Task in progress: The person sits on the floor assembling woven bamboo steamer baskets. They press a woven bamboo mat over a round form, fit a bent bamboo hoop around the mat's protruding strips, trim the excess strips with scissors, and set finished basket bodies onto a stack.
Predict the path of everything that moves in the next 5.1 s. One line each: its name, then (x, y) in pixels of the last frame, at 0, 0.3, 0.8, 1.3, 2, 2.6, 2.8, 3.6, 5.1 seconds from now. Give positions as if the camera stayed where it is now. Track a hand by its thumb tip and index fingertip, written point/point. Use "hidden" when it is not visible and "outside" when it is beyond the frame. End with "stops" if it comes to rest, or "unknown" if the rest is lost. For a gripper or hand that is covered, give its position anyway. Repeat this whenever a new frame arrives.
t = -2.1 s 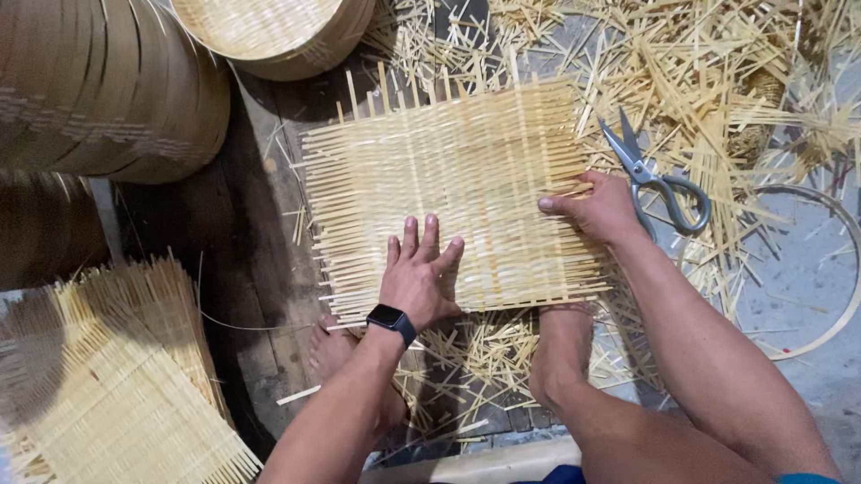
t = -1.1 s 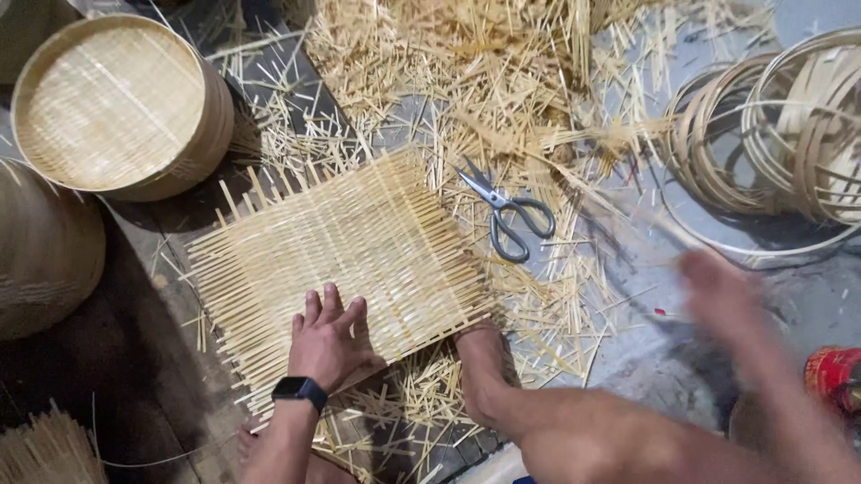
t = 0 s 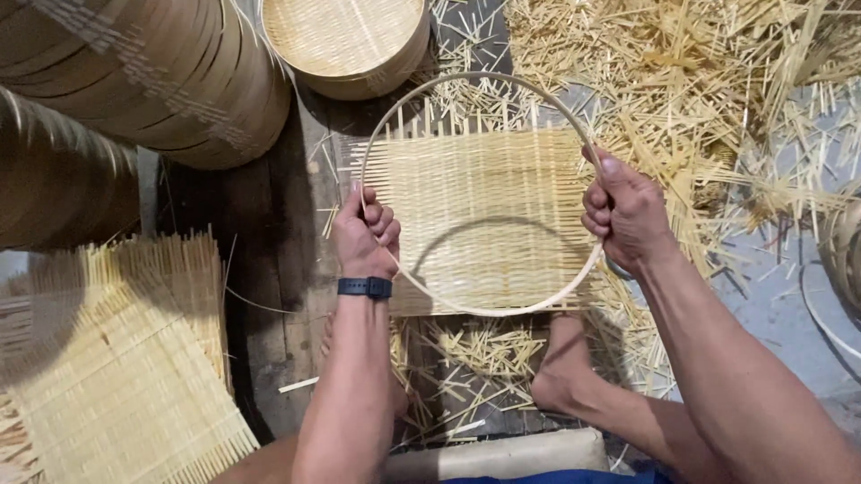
woven bamboo mat: (478, 222) (478, 222) (478, 222) (478, 222) (478, 222) (478, 222) (493, 218) (494, 208) (492, 223)
thin bamboo hoop: (482, 194) (498, 236) (483, 217) (476, 231) (483, 232) (479, 241) (495, 225) (497, 210) (491, 226)
left hand: (351, 185)/(367, 196) (371, 192)/(378, 218) (367, 205)/(377, 218) (390, 239)/(380, 237) (395, 233)/(386, 230) (395, 240)/(390, 242) (438, 160)/(436, 149) (475, 142)/(469, 155) (334, 215)/(345, 223)
right hand: (602, 162)/(579, 154) (603, 172)/(590, 151) (578, 207)/(578, 186) (555, 220)/(560, 207) (562, 217)/(569, 210) (563, 230)/(572, 223) (460, 315)/(463, 250) (498, 145)/(496, 151) (714, 151)/(728, 165)

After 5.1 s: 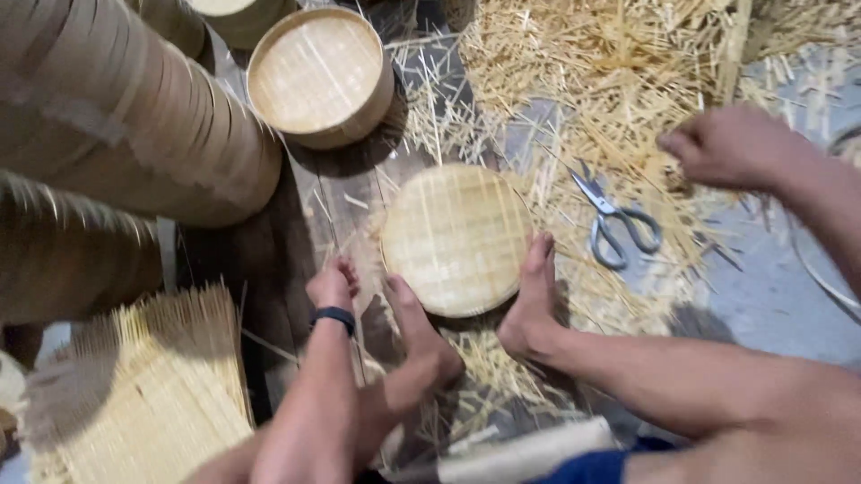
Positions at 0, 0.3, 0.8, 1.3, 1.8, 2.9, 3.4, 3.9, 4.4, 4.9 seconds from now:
woven bamboo mat: (455, 241) (455, 241) (478, 230) (480, 263) (483, 266) (483, 266) (483, 266) (497, 286) (480, 274) (479, 260)
thin bamboo hoop: (455, 243) (455, 243) (477, 230) (483, 269) (483, 275) (483, 275) (483, 275) (497, 293) (478, 280) (480, 264)
round dark wooden form: hidden hidden hidden (481, 272) (483, 274) (483, 274) (483, 274) (496, 292) (478, 280) (480, 264)
metal scissors: (609, 215) (609, 215) (609, 215) (609, 215) (609, 215) (609, 215) (609, 215) (609, 215) (628, 238) (665, 237)
straw hand broom: hidden hidden hidden hidden hidden hidden outside (723, 90) stops
left hand: (339, 259)/(349, 265) (381, 256)/(384, 261) (364, 253)/(376, 252) (371, 257)/(365, 262) (479, 316)/(501, 252) (486, 304)/(508, 244) (495, 307)/(513, 242) (488, 329)/(524, 254) (495, 316)/(483, 235) (514, 278)/(457, 220)
right hand: (658, 151)/(678, 161) (592, 258)/(596, 253) (569, 224)/(566, 236) (579, 247)/(569, 250) (697, 222)/(705, 227) unknown

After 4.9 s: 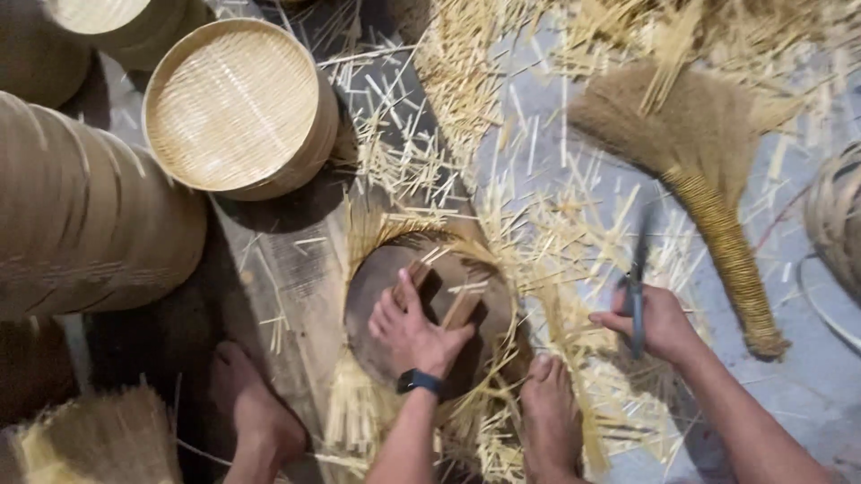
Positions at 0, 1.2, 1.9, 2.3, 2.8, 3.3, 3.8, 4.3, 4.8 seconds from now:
woven bamboo mat: (428, 320) (432, 320) (433, 331) (434, 338) (433, 344) (444, 343) (436, 341) (424, 345) (425, 338)
thin bamboo hoop: (430, 320) (435, 320) (439, 333) (438, 340) (437, 346) (450, 345) (442, 344) (428, 347) (427, 343)
round dark wooden form: (430, 320) (433, 320) (439, 333) (438, 339) (437, 344) (449, 343) (442, 343) (428, 347) (428, 341)
metal scissors: (636, 282) (533, 268) (531, 270) (533, 273) (524, 274) (500, 270) (504, 276) (503, 270) (505, 282)
left hand: (472, 329)/(399, 271) (475, 336)/(405, 275) (467, 359)/(419, 277) (461, 312)/(439, 287) (476, 333)/(456, 305) (466, 301)/(386, 313) (477, 333)/(407, 294) (469, 345)/(419, 294) (458, 374)/(444, 307)
right hand: (597, 325)/(608, 317) (543, 283)/(561, 277) (544, 285)/(557, 276) (561, 278)/(564, 272) (538, 287)/(554, 276) (535, 280)/(542, 254) (545, 280)/(541, 271) (538, 274)/(545, 271) (534, 283)/(542, 277)

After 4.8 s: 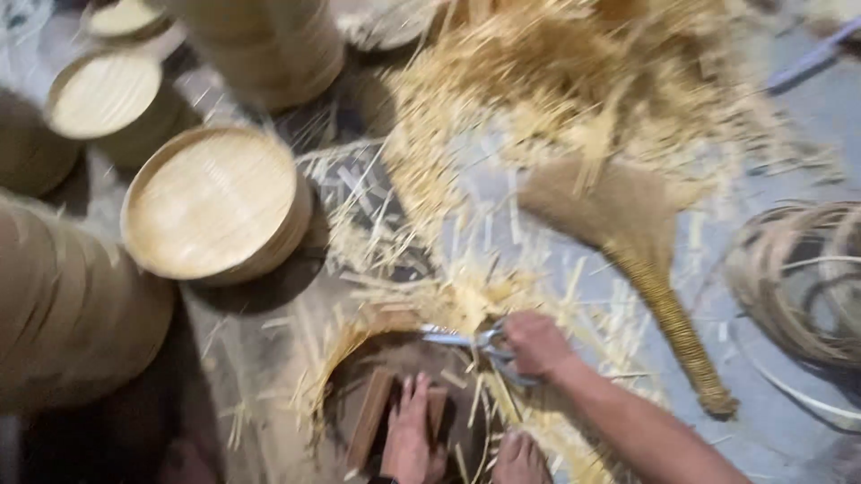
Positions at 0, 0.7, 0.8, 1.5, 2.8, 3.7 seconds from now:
thin bamboo hoop: (406, 411) (399, 404) (393, 398) (410, 400) (395, 427) (416, 427)
round dark wooden form: (406, 410) (399, 402) (393, 397) (410, 398) (395, 427) (419, 427)
metal scissors: (478, 343) (471, 329) (487, 329) (472, 320) (536, 287) (579, 295)
left hand: (439, 442)/(421, 373) (420, 443)/(431, 382) (423, 439)/(430, 381) (446, 380)/(419, 348) (440, 401)/(436, 375) (402, 342)/(387, 335)
right hand: (503, 343)/(510, 336) (493, 339)/(497, 324) (498, 342)/(510, 325) (488, 338)/(498, 319) (536, 317)/(562, 299) (484, 390)/(491, 392)

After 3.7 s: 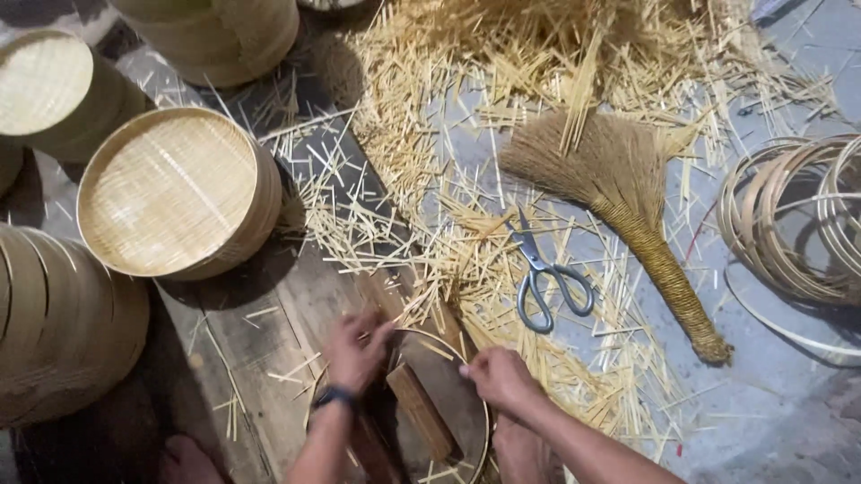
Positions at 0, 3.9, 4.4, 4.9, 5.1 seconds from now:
woven bamboo mat: hidden hidden hidden (250, 214) (225, 174)
thin bamboo hoop: (400, 414) hidden hidden (250, 213) (223, 174)
round dark wooden form: (402, 414) hidden hidden (384, 352) (384, 352)
right hand: (465, 368)/(472, 370) (486, 371)/(485, 366) unknown

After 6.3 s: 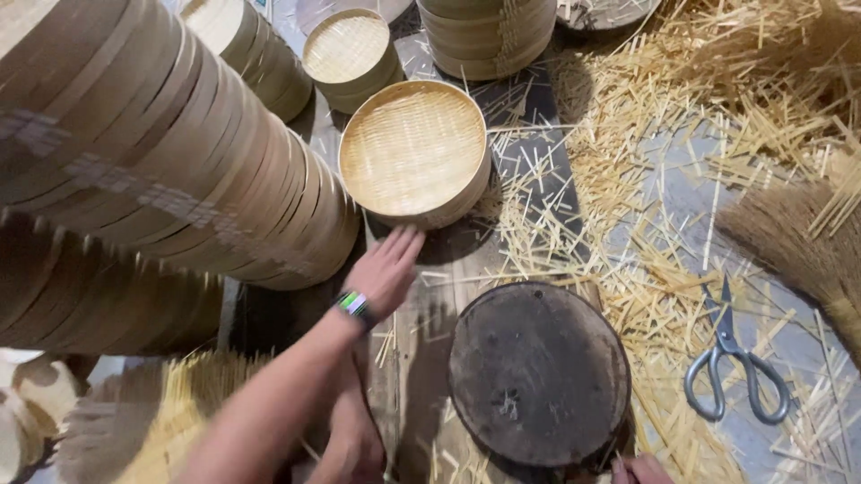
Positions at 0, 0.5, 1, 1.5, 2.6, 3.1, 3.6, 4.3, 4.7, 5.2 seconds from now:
woven bamboo mat: hidden outside outside (471, 401) (546, 388) (538, 375) stops
thin bamboo hoop: hidden hidden hidden hidden hidden outside outside (583, 406) (541, 376) (536, 373)
left hand: (411, 271)/(417, 232) (339, 357)/(333, 344) (303, 346)/(303, 341) outside (429, 377)/(424, 371) (404, 361)/(399, 333) (581, 448)/(603, 463) (409, 373)/(446, 377) (407, 351)/(419, 366) (446, 368)/(439, 352)
right hand: (615, 458)/(623, 464) (609, 459)/(620, 466) (594, 419)/(604, 423) (661, 427)/(659, 425) (663, 397)/(672, 392) outside outside (737, 328)/(689, 324) (675, 350)/(655, 317) (629, 367)/(632, 348)

